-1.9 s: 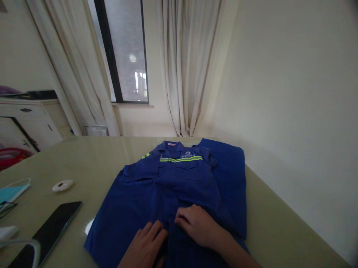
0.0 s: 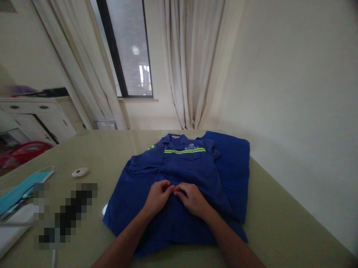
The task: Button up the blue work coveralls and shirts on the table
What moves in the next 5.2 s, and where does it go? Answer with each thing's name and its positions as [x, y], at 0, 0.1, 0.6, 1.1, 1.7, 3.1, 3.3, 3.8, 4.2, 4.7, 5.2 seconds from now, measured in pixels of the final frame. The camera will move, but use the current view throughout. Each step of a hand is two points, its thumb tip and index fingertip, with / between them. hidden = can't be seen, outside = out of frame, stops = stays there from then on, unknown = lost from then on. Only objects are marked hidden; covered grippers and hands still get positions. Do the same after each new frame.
blue work shirt with reflective stripes: [172, 188] [172, 189] [172, 190] [172, 177] [171, 180] [169, 186] [168, 186] [170, 185] [171, 189] [169, 188] [169, 186]
left hand: [174, 186]/[170, 193] [174, 184]/[170, 191] [173, 188]/[168, 192] [172, 174]/[171, 176] [174, 175]/[172, 180] [168, 171]/[168, 174] [168, 172]/[168, 175] [169, 172]/[171, 176] [171, 188]/[172, 193] [169, 178]/[168, 182] [173, 171]/[172, 175]
right hand: [175, 193]/[173, 196] [175, 190]/[174, 193] [175, 190]/[174, 193] [175, 177]/[175, 179] [174, 178]/[178, 181] [171, 177]/[171, 179] [169, 179]/[169, 182] [173, 177]/[174, 180] [180, 186]/[176, 186] [174, 180]/[174, 180] [173, 176]/[170, 178]

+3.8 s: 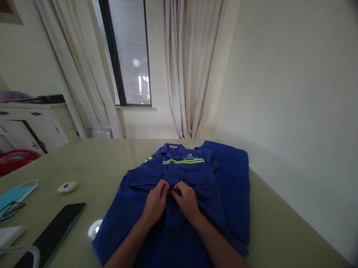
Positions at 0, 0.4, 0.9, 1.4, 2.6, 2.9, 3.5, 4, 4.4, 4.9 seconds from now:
blue work shirt with reflective stripes: [168, 200] [170, 204] [167, 203] [167, 201] [168, 204] [167, 203] [168, 198] [166, 206] [164, 209] [164, 204]
left hand: [167, 185]/[169, 189] [170, 203]/[170, 208] [167, 191]/[165, 196] [172, 184]/[171, 188] [168, 195]/[173, 185] [153, 185]/[157, 177] [143, 161]/[144, 158] [164, 181]/[165, 180] [164, 180]/[164, 179] [162, 176]/[164, 177]
right hand: [172, 191]/[173, 193] [179, 201]/[175, 201] [172, 194]/[172, 194] [172, 189]/[169, 191] [174, 187]/[173, 189] [171, 191]/[169, 184] [171, 192]/[168, 188] [168, 204]/[166, 194] [170, 187]/[169, 186] [167, 180]/[166, 180]

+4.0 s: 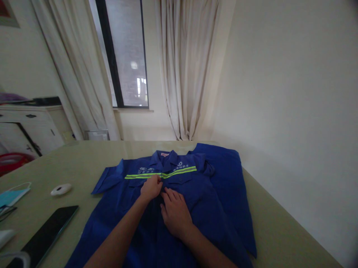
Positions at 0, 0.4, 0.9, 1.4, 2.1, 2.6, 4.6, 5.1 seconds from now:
left hand: [159, 182]/[160, 181] [159, 181]/[159, 180] [157, 177]/[159, 179] [157, 177]/[159, 178] [160, 175]/[162, 176] [161, 188]/[164, 182] [153, 254]/[167, 238] unknown
right hand: [162, 205]/[160, 195] [165, 188]/[163, 187] [162, 181]/[160, 181] [161, 180]/[161, 183] [162, 178]/[161, 181] [161, 178]/[162, 174] [227, 232]/[223, 217] unknown

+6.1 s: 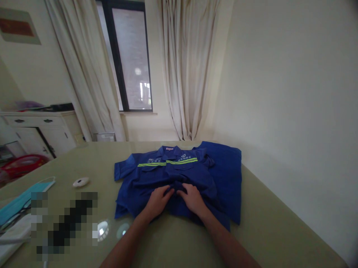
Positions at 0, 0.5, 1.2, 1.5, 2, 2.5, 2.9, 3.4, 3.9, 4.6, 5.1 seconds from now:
left hand: [173, 191]/[174, 194] [169, 196]/[172, 195] [170, 196]/[173, 195] [171, 196]/[173, 195] [171, 196]/[172, 196] [170, 196]/[171, 195] [170, 198]/[170, 197] [168, 198]/[168, 198] [168, 199]/[169, 200] [168, 201]/[170, 197] [168, 201]/[173, 196]
right hand: [179, 192]/[179, 191] [179, 186]/[182, 190] [175, 194]/[175, 195] [177, 195]/[175, 195] [177, 198]/[172, 196] [177, 198]/[172, 196] [177, 199]/[171, 197] [176, 198]/[171, 195] [177, 199]/[172, 196] [179, 203]/[172, 200] [173, 197]/[172, 197]

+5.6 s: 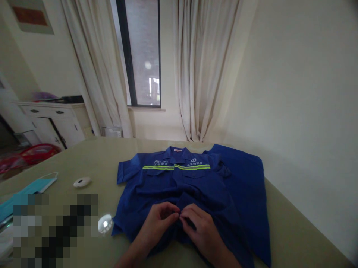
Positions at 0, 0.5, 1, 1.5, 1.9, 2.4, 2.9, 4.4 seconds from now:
blue work shirt with reflective stripes: [177, 199] [176, 200] [175, 202] [175, 201] [175, 201] [176, 202] [176, 214] [177, 205]
left hand: [181, 214]/[180, 213] [181, 220]/[180, 218] [177, 224]/[176, 219] [178, 220]/[175, 218] [180, 221]/[177, 215] [165, 267]/[169, 228] outside [178, 235]/[184, 233]
right hand: [184, 219]/[180, 222] [184, 224]/[179, 227] [181, 233]/[175, 230] [179, 231]/[182, 225] [179, 234]/[180, 225] outside/[187, 241] [192, 255]/[192, 246] [191, 226]/[191, 217]

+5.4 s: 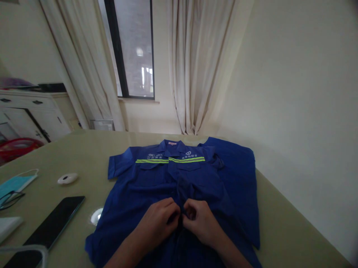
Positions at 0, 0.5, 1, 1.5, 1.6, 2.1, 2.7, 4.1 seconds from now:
left hand: [174, 216]/[179, 219] [175, 212]/[178, 215] [178, 207]/[177, 202] [176, 214]/[179, 210] [177, 212]/[179, 209] [174, 211]/[176, 214] [178, 209]/[178, 216] [169, 205]/[173, 208]
right hand: [184, 218]/[185, 218] [181, 213]/[182, 213] [181, 212]/[179, 216] [178, 207]/[180, 210] [179, 207]/[180, 210] [178, 206]/[180, 211] [184, 223]/[179, 217] [175, 213]/[174, 192]

